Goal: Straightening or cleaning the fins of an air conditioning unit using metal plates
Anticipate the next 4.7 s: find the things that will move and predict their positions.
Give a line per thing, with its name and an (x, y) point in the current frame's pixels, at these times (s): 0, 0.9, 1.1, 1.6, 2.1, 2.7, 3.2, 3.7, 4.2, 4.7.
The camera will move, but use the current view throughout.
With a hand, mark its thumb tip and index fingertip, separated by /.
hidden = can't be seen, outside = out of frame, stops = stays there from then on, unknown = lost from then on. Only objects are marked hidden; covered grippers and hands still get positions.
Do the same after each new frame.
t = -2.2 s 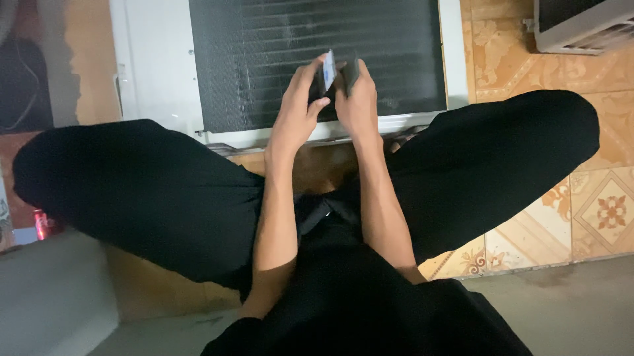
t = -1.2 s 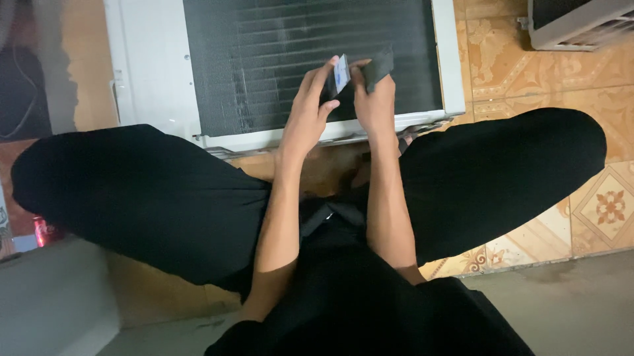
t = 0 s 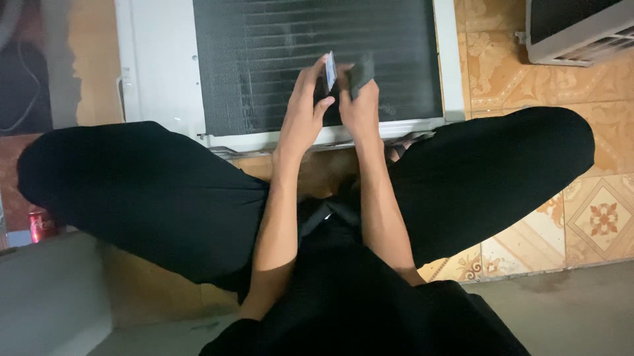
metal plate with white tape: (329, 74) (320, 74) (315, 71) (308, 71) (304, 71) (301, 68) (306, 72) (295, 68) (291, 72) (286, 72)
plain grey metal plate: (361, 74) (361, 77) (348, 79) (346, 75) (344, 70) (339, 67) (322, 72) (325, 71) (324, 70) (315, 72)
left hand: (334, 99)/(325, 59) (323, 103)/(319, 58) (319, 102)/(313, 57) (318, 91)/(305, 53) (315, 89)/(300, 53) (310, 87)/(298, 50) (306, 94)/(299, 54) (302, 93)/(290, 52) (296, 92)/(287, 51) (291, 92)/(282, 51)
right hand: (342, 80)/(338, 71) (339, 80)/(334, 73) (332, 80)/(328, 73) (324, 77)/(323, 69) (326, 70)/(324, 59) (326, 70)/(317, 65) (313, 86)/(314, 69) (312, 75)/(306, 72) (306, 75)/(299, 68) (295, 81)/(291, 64)

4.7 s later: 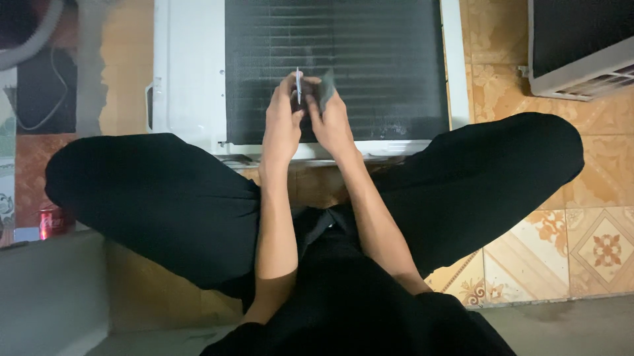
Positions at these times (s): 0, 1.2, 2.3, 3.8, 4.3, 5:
metal plate with white tape: (298, 89) (288, 87) (276, 89) (294, 91) stops
plain grey metal plate: (325, 90) (311, 96) (307, 92) (316, 91) (317, 91) (321, 92)
left hand: (301, 107)/(295, 70) (295, 106)/(289, 69) (284, 112)/(272, 73) (298, 116)/(294, 80) (301, 113)/(296, 76) (302, 112)/(298, 75)
right hand: (306, 97)/(304, 82) (296, 106)/(303, 71) (291, 109)/(296, 78) (303, 110)/(305, 86) (305, 112)/(309, 87) (310, 110)/(312, 84)

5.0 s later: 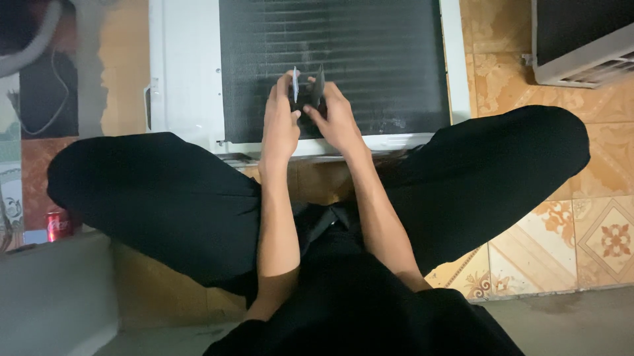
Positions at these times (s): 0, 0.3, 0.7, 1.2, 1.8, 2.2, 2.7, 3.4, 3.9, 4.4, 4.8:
metal plate with white tape: (294, 88) (300, 88) (295, 91) (301, 92) (304, 89) (308, 87) (316, 87) (317, 87) (323, 87) (318, 87) (327, 87)
plain grey metal plate: (318, 87) (323, 83) (325, 84) (322, 86) (326, 81) (323, 87) (327, 84) (336, 82) (336, 83) (342, 80) (339, 78)
left hand: (299, 108)/(293, 70) (301, 108)/(297, 70) (304, 103)/(300, 63) (307, 107)/(303, 70) (308, 106)/(304, 65) (309, 108)/(307, 70) (313, 109)/(312, 70) (316, 108)/(316, 69) (318, 110)/(318, 70) (319, 108)/(315, 68) (318, 108)/(322, 66)
right hand: (307, 106)/(308, 79) (309, 104)/(313, 78) (307, 104)/(314, 75) (309, 108)/(313, 82) (309, 103)/(314, 79) (313, 105)/(314, 86) (317, 105)/(318, 91) (325, 97)/(322, 79) (326, 99)/(325, 86) (329, 96)/(328, 83) (326, 103)/(330, 79)

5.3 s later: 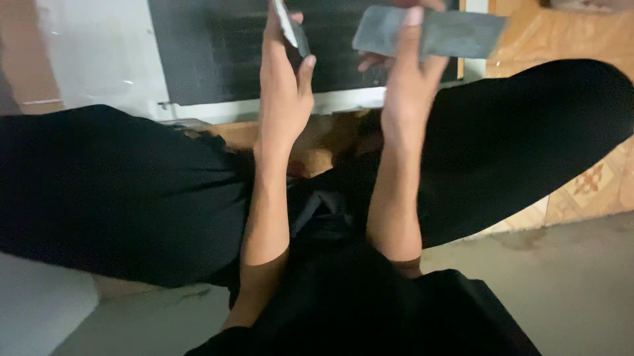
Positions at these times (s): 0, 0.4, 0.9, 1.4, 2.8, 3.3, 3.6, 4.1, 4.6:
metal plate with white tape: (291, 28) (283, 23) (284, 23) (284, 39) (158, 85) (199, 76) (220, 72) (248, 65) (263, 65)
plain grey metal plate: (430, 34) outside outside outside (519, 49) (610, 59) (576, 115) (375, 60) (365, 61)
left hand: (312, 57)/(285, 13) (320, 41)/outside (320, 32)/outside (317, 39)/(289, 8) (197, 69)/(145, 53) unknown
right hand: (412, 23)/(415, 2) outside outside outside (505, 69)/(558, 44) (624, 122)/(619, 134) (597, 135)/(617, 130) (387, 45)/(390, 38) (365, 49)/(368, 44)

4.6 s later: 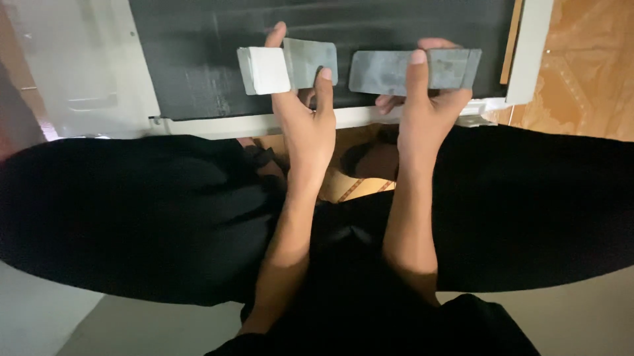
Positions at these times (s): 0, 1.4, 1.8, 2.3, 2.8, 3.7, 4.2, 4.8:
metal plate with white tape: (288, 67) (292, 72) (288, 73) (287, 71) (289, 73) (297, 76) (302, 78) (285, 77)
plain grey metal plate: (415, 71) (399, 66) (395, 64) (396, 64) (396, 68) (400, 65) (402, 66) (448, 63)
left hand: (324, 78)/(281, 32) (330, 83)/(295, 47) (326, 81)/(292, 46) (325, 80)/(293, 44) (327, 81)/(294, 46) (330, 85)/(303, 44) (334, 87)/(309, 46) (329, 81)/(282, 42)
right hand: (418, 58)/(423, 48) (391, 57)/(445, 27) (389, 53)/(414, 41) (384, 56)/(403, 52) (385, 59)/(403, 54) (387, 61)/(406, 56) (390, 62)/(407, 59) (446, 53)/(475, 65)

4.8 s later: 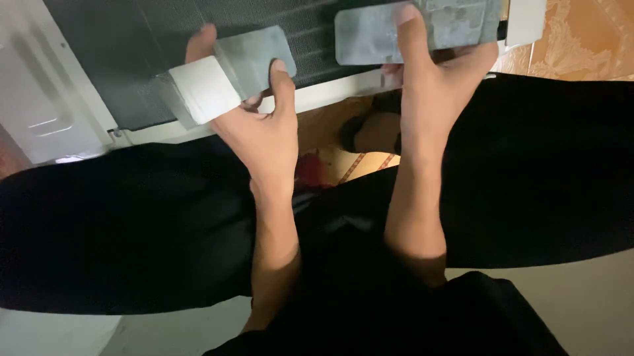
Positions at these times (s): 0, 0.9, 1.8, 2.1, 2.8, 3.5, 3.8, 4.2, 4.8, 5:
metal plate with white tape: (228, 75) (227, 70) (210, 71) (212, 66) (219, 67) (226, 64) (228, 62) (231, 61) (236, 60) (239, 60)
plain grey metal plate: (417, 28) (397, 26) (393, 47) (393, 40) (413, 37) (409, 33) (427, 30) (413, 28) (421, 29) (415, 29)
left hand: (282, 69)/(211, 36) (279, 72)/(234, 55) (247, 72)/(194, 41) (252, 76)/(218, 68) (254, 69)/(206, 38) (258, 74)/(203, 30) (257, 75)/(211, 30) (258, 73)/(212, 32) (261, 73)/(218, 32) (262, 77)/(219, 30)
right hand: (410, 17)/(451, 24) (365, 31)/(366, 20) (363, 42)/(373, 19) (360, 32)/(377, 24) (361, 41)/outside (357, 37)/(389, 10) (367, 36)/outside (357, 33)/(395, 2) (361, 32)/outside (357, 34)/(402, 1)

